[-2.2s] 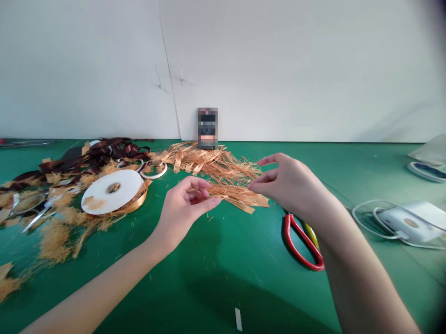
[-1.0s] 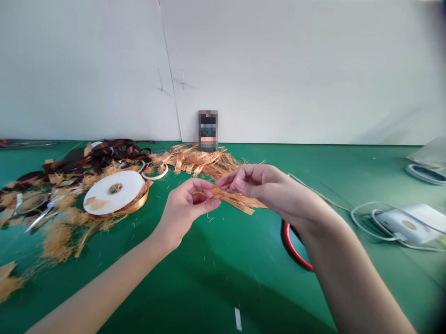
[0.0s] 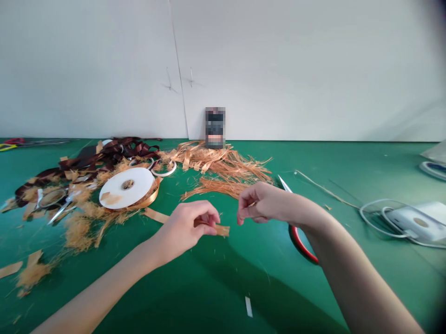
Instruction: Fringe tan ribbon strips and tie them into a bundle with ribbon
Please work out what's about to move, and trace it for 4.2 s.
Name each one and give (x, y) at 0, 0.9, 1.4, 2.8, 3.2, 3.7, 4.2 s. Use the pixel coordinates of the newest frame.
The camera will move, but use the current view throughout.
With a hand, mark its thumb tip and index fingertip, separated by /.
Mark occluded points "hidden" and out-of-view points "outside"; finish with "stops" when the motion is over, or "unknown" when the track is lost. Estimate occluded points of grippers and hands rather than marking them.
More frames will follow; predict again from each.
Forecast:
tan satin ribbon strip: (174, 222) (210, 227) (176, 249) (177, 248) (176, 248) (176, 248) (170, 243)
left hand: (216, 228)/(218, 225) (223, 205)/(221, 207) (225, 206)/(223, 209) (230, 216)/(222, 214) (229, 213)/(222, 210) (230, 216)/(224, 211) (220, 215)/(226, 219)
right hand: (246, 218)/(244, 221) (232, 210)/(239, 202) (230, 208)/(237, 201) (240, 201)/(252, 200) (246, 196)/(247, 195) (232, 208)/(230, 208) (243, 207)/(250, 211)

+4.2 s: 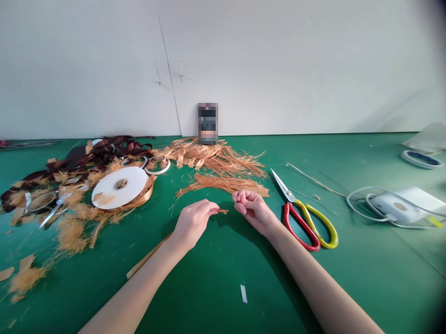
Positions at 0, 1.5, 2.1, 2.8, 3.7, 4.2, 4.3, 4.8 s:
left hand: (215, 209)/(221, 213) (219, 207)/(210, 209) (219, 204)/(220, 204) (218, 202)/(217, 205) (222, 204)/(218, 209) (223, 208)/(218, 215) (222, 209)/(217, 215) (219, 201)/(218, 207)
right hand: (236, 201)/(243, 204) (216, 215)/(213, 212) (220, 206)/(218, 210) (223, 203)/(222, 205) (232, 196)/(234, 191) (226, 201)/(236, 196) (231, 196)/(242, 194) (227, 200)/(231, 191)

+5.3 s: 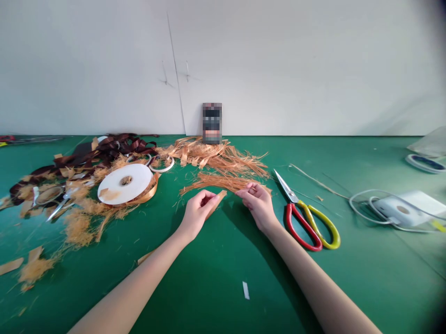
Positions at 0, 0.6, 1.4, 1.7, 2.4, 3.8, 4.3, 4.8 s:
tan satin ribbon strip: (211, 210) (210, 204) (194, 223) (196, 208) (196, 211) (203, 216) (207, 221) (202, 215)
left hand: (219, 196)/(216, 202) (209, 205)/(214, 210) (225, 186)/(226, 186) (224, 176)/(219, 177) (230, 186)/(225, 177) (226, 180)/(223, 187) (222, 182)/(217, 189) (228, 182)/(219, 174)
right hand: (238, 192)/(248, 190) (237, 186)/(235, 189) (231, 182)/(228, 162) (240, 173)/(236, 157) (235, 170)/(237, 157) (233, 186)/(230, 163) (233, 188)/(232, 166) (239, 169)/(234, 162)

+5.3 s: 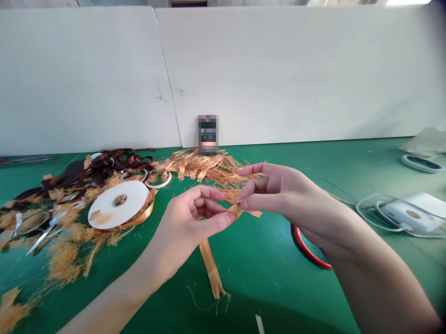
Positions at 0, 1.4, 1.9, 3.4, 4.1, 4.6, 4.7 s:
tan satin ribbon strip: (205, 247) (209, 246) (211, 248) (209, 239) (215, 245) (211, 246) (211, 245)
left hand: (238, 212)/(224, 202) (237, 208)/(223, 200) (230, 201)/(225, 193) (226, 195)/(230, 198) (228, 197)/(228, 208) (232, 200)/(231, 209) (231, 199)/(229, 206)
right hand: (242, 202)/(239, 180) (233, 197)/(235, 180) (230, 199)/(234, 175) (226, 201)/(230, 179) (231, 193)/(238, 172) (234, 198)/(236, 179) (234, 200)/(236, 178)

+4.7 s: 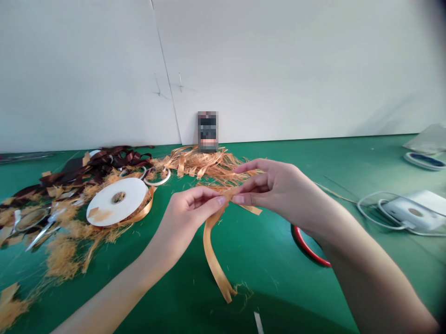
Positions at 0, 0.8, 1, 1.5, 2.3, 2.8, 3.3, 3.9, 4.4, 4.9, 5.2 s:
tan satin ribbon strip: (208, 243) (207, 242) (207, 241) (213, 249) (192, 261) (196, 239) (181, 248) (197, 225) (197, 227) (190, 236) (193, 237)
left hand: (229, 196)/(227, 204) (225, 195)/(224, 203) (227, 195)/(225, 202) (224, 200)/(224, 209) (211, 198)/(214, 205) (218, 199)/(220, 202) (219, 193)/(220, 193) (212, 196)/(216, 195) (209, 195)/(213, 202) (211, 192)/(215, 198) (214, 191)/(218, 191)
right hand: (232, 197)/(235, 175) (238, 193)/(240, 174) (242, 189)/(245, 170) (244, 175)/(263, 164) (271, 171)/(266, 164) (222, 207)/(222, 215) (219, 204)/(218, 216) (212, 216)/(208, 235) (211, 221)/(214, 243) (213, 219)/(212, 235) (216, 201)/(218, 210)

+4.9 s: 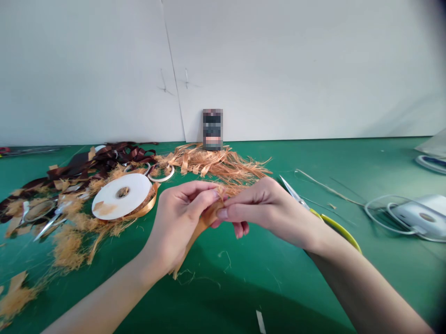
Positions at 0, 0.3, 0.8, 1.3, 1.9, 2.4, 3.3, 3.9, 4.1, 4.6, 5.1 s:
tan satin ribbon strip: (197, 232) (200, 233) (196, 233) (198, 233) (199, 233) (200, 226) (226, 196) (212, 215) (211, 221) stops
left hand: (218, 188)/(223, 195) (222, 188)/(226, 188) (219, 185)/(221, 191) (223, 186)/(214, 174) (227, 191)/(219, 181) (228, 192)/(221, 183) (233, 199)/(228, 190) (228, 192)/(223, 184) (227, 190)/(226, 183) (226, 193)/(234, 196) (223, 187)/(221, 198)
right hand: (221, 215)/(220, 231) (224, 198)/(224, 207) (227, 190)/(223, 197) (233, 182)/(230, 186) (240, 173)/(245, 154) (232, 190)/(226, 175) (238, 187)/(242, 180) (232, 191)/(235, 160) (232, 192)/(232, 163) (235, 198)/(232, 161) (237, 196)/(234, 161)

